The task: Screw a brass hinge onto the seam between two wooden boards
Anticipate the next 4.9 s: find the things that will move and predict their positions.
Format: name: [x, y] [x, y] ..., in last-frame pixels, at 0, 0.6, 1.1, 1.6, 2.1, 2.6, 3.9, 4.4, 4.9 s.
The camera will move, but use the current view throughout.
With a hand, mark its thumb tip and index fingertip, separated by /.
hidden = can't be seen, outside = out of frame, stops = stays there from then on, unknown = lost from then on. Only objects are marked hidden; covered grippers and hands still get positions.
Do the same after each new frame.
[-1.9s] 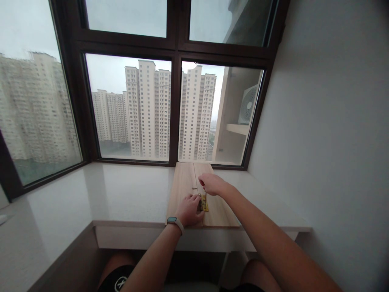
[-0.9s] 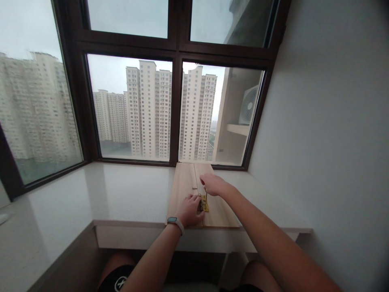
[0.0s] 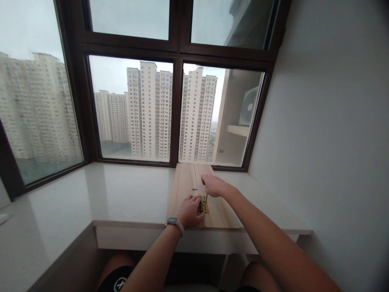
left hand: [205, 214]/[204, 203] [205, 214]/[204, 203] [205, 214]/[204, 204] [204, 214]/[203, 203] [205, 214]/[204, 204] [200, 198]/[201, 190] [211, 184]/[211, 181] [210, 182]/[209, 181] [211, 182]/[213, 179]

